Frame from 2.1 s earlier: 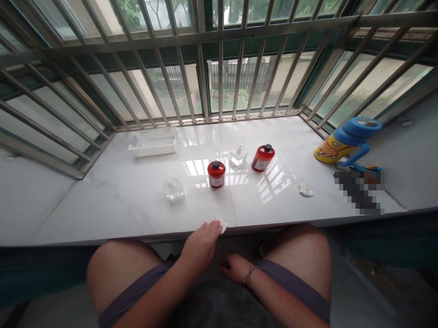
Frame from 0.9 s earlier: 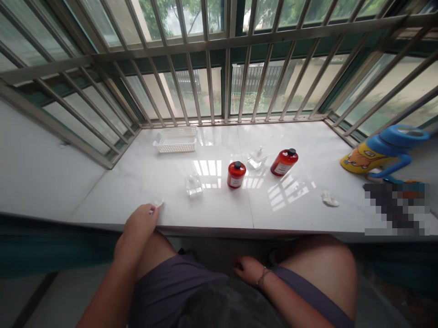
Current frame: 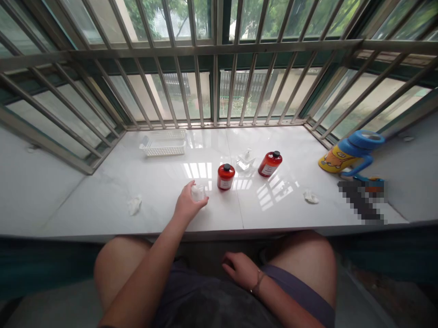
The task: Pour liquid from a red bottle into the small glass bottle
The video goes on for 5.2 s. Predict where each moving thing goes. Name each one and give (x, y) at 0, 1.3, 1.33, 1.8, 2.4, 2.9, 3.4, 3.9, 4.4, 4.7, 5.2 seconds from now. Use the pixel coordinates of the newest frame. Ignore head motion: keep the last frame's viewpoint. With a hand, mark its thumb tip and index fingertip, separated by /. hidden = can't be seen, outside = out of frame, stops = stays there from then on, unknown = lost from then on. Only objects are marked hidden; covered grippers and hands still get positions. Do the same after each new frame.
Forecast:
square clear glass bottle: (198, 193) (210, 207) (210, 207) (211, 209) (211, 208) stops
white pump top with tube: (197, 189) (209, 201) (209, 201) (209, 202) (208, 201) (209, 201) (209, 202) (209, 199) (211, 198) (212, 197) (218, 193)
left hand: (206, 197)/(195, 182) (217, 210)/(206, 191) stops
right hand: (225, 266)/(222, 266) (210, 207)/(215, 195) (210, 207)/(215, 194) (211, 209)/(218, 191) (205, 213)/(215, 189) (205, 214)/(215, 192) (206, 213)/(216, 190) (208, 203)/(213, 189) (208, 203)/(217, 189) (208, 202)/(220, 191) (214, 197)/(229, 187)

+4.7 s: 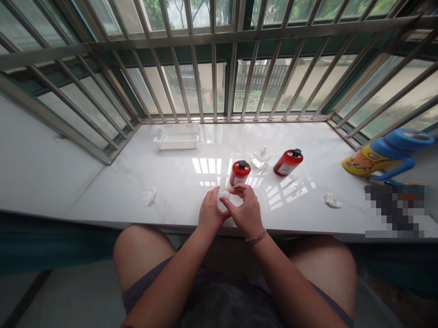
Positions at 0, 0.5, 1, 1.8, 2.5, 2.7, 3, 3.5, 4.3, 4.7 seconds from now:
white pump top with tube: (225, 194) (232, 190) (230, 190) (226, 194) (225, 195) (227, 195) (227, 195) (224, 199) (226, 202) (231, 202)
right hand: (222, 199)/(234, 188) (229, 194)/(244, 185) (229, 195)/(243, 184) (230, 196)/(231, 190) (230, 200)/(230, 192) (231, 201)/(229, 193) (229, 202)/(227, 194) (231, 205)/(229, 196) (235, 208)/(233, 201) (237, 208)/(234, 201)

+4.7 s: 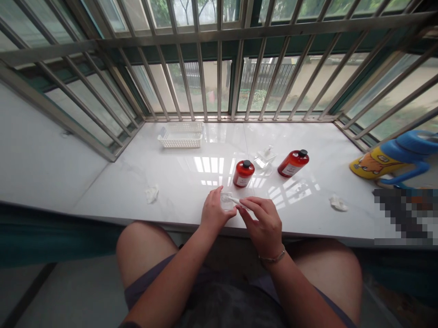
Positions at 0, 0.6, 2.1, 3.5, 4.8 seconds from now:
square clear glass bottle: (228, 201) (226, 200) (223, 197) (214, 188) (214, 188)
white pump top with tube: (236, 201) (284, 199) (355, 207) stops
red bottle with white label: (244, 174) (244, 174) (244, 174) (254, 203) (253, 203)
black bottle cap: (247, 164) (247, 164) (247, 164) (258, 197) (257, 196)
left hand: (232, 208)/(223, 187) (232, 205)/(223, 186) (230, 201)/(221, 184) (262, 207)/(252, 189) (264, 211)/(251, 190)
right hand: (240, 208)/(238, 200) (280, 204)/(284, 198) (264, 185)/(264, 176) (255, 199)/(260, 192) (259, 201)/(264, 189)

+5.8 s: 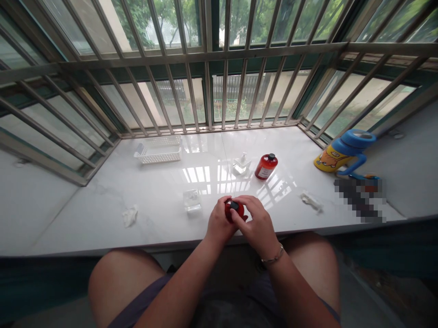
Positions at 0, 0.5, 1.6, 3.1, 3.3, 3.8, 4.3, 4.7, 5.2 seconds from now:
square clear glass bottle: (192, 202) (192, 202) (192, 202) (192, 202) (192, 202) (192, 202) (191, 202) (194, 222) (224, 251)
black bottle cap: (234, 205) (233, 205) (233, 204) (269, 202) stops
left hand: (242, 216)/(229, 198) (242, 216)/(230, 198) (237, 214)/(230, 198) (247, 223)/(230, 197) (241, 233)/(225, 196) (192, 209)/(183, 191) (194, 208)/(187, 196) (197, 232)/(189, 212) (223, 269)/(221, 235)
right hand: (235, 210)/(233, 201) (235, 209)/(231, 199) (231, 210)/(232, 212) (254, 214)/(251, 206) (247, 222)/(247, 208) (254, 234)/(249, 229) (241, 249)/(238, 253) (228, 253)/(219, 253) (237, 239)/(217, 238)

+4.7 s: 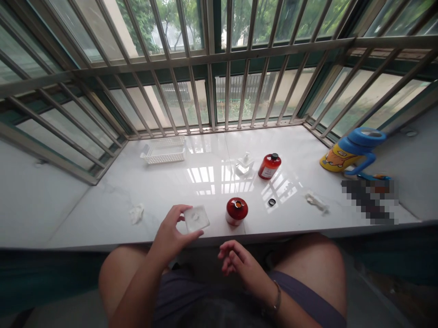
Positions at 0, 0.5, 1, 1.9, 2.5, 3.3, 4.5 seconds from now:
square clear glass bottle: (196, 220) (225, 248) (233, 243) (260, 228) (267, 223) (256, 223) (250, 222)
red bottle with white label: (236, 211) (236, 211) (236, 211) (236, 211) (236, 210) (220, 222) (215, 227)
left hand: (200, 229)/(192, 211) (224, 266)/(222, 233) (238, 266)/(229, 228) (246, 245)/(226, 203) (242, 223)/(230, 200) (217, 236)/(219, 207) (214, 240)/(214, 212)
right hand: (229, 251)/(221, 251) (238, 237)/(219, 236) (246, 268)/(237, 224) (265, 248)/(263, 215) (273, 238)/(270, 211) (255, 239)/(265, 211) (248, 237)/(255, 208)

